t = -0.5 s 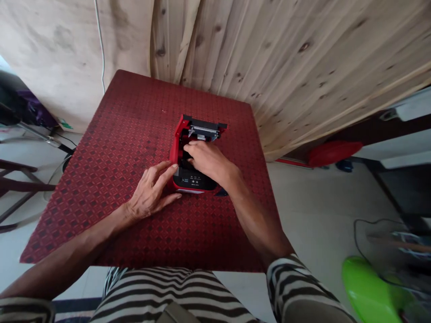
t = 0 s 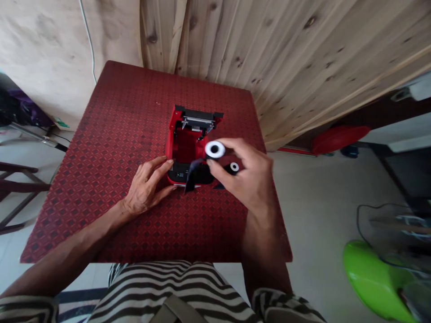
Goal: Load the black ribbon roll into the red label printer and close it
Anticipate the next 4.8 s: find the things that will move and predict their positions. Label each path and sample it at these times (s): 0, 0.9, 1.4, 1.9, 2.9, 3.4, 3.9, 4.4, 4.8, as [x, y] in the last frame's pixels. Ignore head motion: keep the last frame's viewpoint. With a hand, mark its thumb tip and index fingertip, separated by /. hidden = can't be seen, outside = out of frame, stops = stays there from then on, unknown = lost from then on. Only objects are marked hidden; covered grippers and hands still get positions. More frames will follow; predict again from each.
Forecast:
black ribbon roll with white core: [213, 152] [210, 203] stops
black ribbon roll with white core: [232, 169] [232, 169] [234, 167] [201, 156] [185, 153] [190, 153] [191, 153] [192, 155] hidden
left hand: [173, 186]/[173, 161] [175, 185]/[174, 159] [176, 185]/[174, 159] [174, 186]/[174, 160] [173, 186]/[173, 160] [172, 177]/[170, 146] [182, 135]/[180, 116] [188, 112]/[187, 91] [185, 152]/[193, 145]
right hand: [209, 161]/[209, 149] [244, 195]/[242, 191] [228, 175]/[229, 163] [204, 163]/[198, 153] [190, 148]/[183, 150] [188, 167]/[184, 166] [190, 155]/[185, 158] [201, 173]/[189, 173] [197, 180]/[186, 176]

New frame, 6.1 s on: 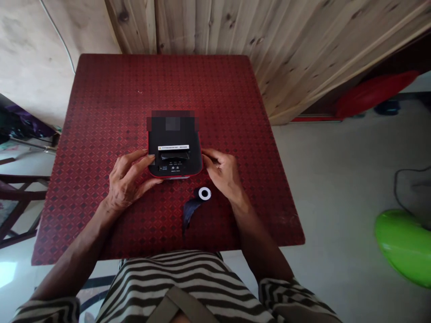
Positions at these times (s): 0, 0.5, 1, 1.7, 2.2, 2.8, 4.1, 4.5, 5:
red and black label printer: [174, 147] [175, 147] [175, 142] [174, 139] stops
black ribbon roll with white core: [203, 194] [203, 194] [203, 194] [203, 194] [203, 194] [203, 194] [202, 158] [172, 143] [174, 144]
black ribbon roll with white core: hidden hidden [174, 145] [170, 142] [170, 135] [233, 132] hidden hidden hidden
right hand: [200, 155]/[191, 153] [200, 156]/[191, 155] [204, 151]/[197, 149] [171, 133]/[164, 136] [172, 138]/[165, 133] [222, 146]/[227, 131] [207, 166]/[189, 152] [181, 141]/[171, 145] [180, 141]/[168, 144]

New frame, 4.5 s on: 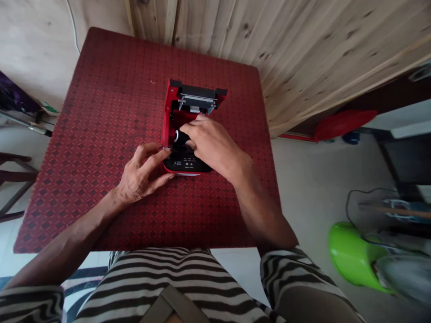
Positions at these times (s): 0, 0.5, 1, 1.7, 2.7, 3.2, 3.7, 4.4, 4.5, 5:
red and black label printer: [189, 133] [192, 134] [191, 134] [189, 141] [188, 141] [188, 142] [187, 136] stops
black ribbon roll with white core: [183, 138] [185, 140] [184, 146] hidden hidden hidden [189, 137] [184, 138] [184, 138] [243, 174]
left hand: [172, 175]/[171, 151] [172, 175]/[171, 150] [177, 110]/[168, 62] [179, 161]/[186, 143] [171, 172]/[171, 152] [170, 171]/[172, 151] [172, 171]/[169, 152] [172, 173]/[173, 150] stops
right hand: [194, 138]/[182, 141] [192, 138]/[179, 139] [189, 149]/[186, 152] [201, 163]/[190, 160] [213, 172]/[204, 156] [209, 172]/[203, 155] [210, 172]/[203, 155] [187, 136]/[180, 138] [186, 138]/[180, 138] [231, 184]/[230, 164]

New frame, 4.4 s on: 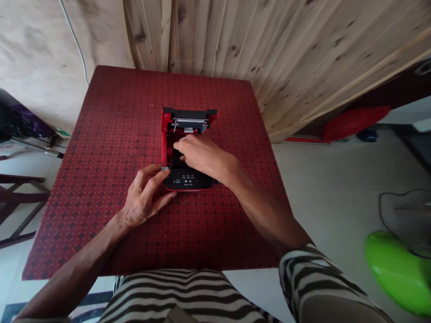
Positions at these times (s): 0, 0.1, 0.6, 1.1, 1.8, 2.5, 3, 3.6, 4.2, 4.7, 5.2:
black ribbon roll with white core: [182, 156] [182, 156] [238, 193] [212, 207] stops
black ribbon roll with white core: [228, 164] [228, 164] [228, 164] [228, 164] [229, 161] [182, 155] [182, 159] [182, 159] [183, 161] [187, 160] [187, 159]
left hand: [172, 191]/[170, 171] [172, 191]/[170, 171] [172, 191]/[170, 171] [171, 190]/[171, 171] [172, 191]/[171, 172] [171, 192]/[169, 172] [171, 192]/[169, 172] [171, 191]/[167, 168] [161, 182]/[161, 164] [170, 162]/[176, 152] [180, 154]/[181, 153]
right hand: [184, 153]/[179, 156] [184, 156]/[179, 156] [228, 202]/[225, 183] [213, 216]/[212, 197] [226, 170]/[225, 157] [187, 156]/[178, 155] [180, 158]/[174, 161] [186, 163]/[179, 166] [188, 162]/[184, 175] [189, 153]/[181, 157] [190, 152]/[184, 152]

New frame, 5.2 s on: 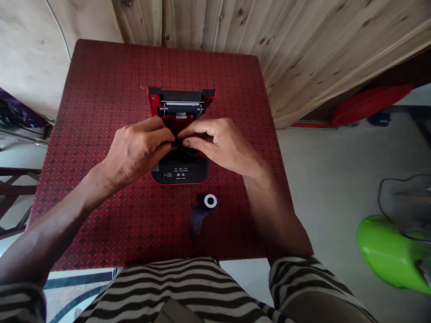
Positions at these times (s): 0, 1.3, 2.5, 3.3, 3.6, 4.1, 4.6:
red and black label printer: [181, 140] [180, 149] [179, 151] [179, 151] [178, 144] stops
black ribbon roll with white core: [181, 149] hidden hidden hidden [176, 146] [176, 146] [175, 139]
left hand: [171, 144]/[172, 143] [171, 170]/[177, 153] [164, 186]/[157, 162] stops
right hand: [182, 142]/[176, 141] [188, 172]/[176, 172] [206, 161]/[196, 156] [208, 162]/[195, 157] [206, 162]/[194, 154] [190, 141]/[174, 142] [177, 140]/[168, 138]

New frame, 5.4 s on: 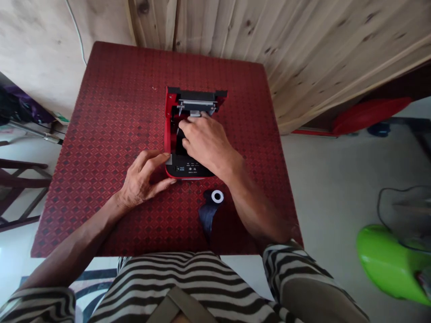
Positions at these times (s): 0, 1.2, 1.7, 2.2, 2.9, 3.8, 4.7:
black ribbon roll with white core: [215, 196] [215, 196] [215, 196] [239, 181] [186, 142] [191, 152] hidden
black ribbon roll with white core: [186, 138] [242, 148] [235, 153] stops
left hand: [174, 180]/[169, 155] [174, 179]/[170, 154] [175, 181]/[170, 152] [175, 180]/[169, 155] [175, 180]/[169, 155] [172, 180]/[168, 155] [184, 156]/[191, 144]
right hand: [185, 134]/[178, 134] [233, 155]/[238, 145] [234, 186]/[231, 175] [231, 188]/[228, 173] [189, 136]/[186, 139] [186, 156]/[177, 148] [200, 170]/[189, 169]

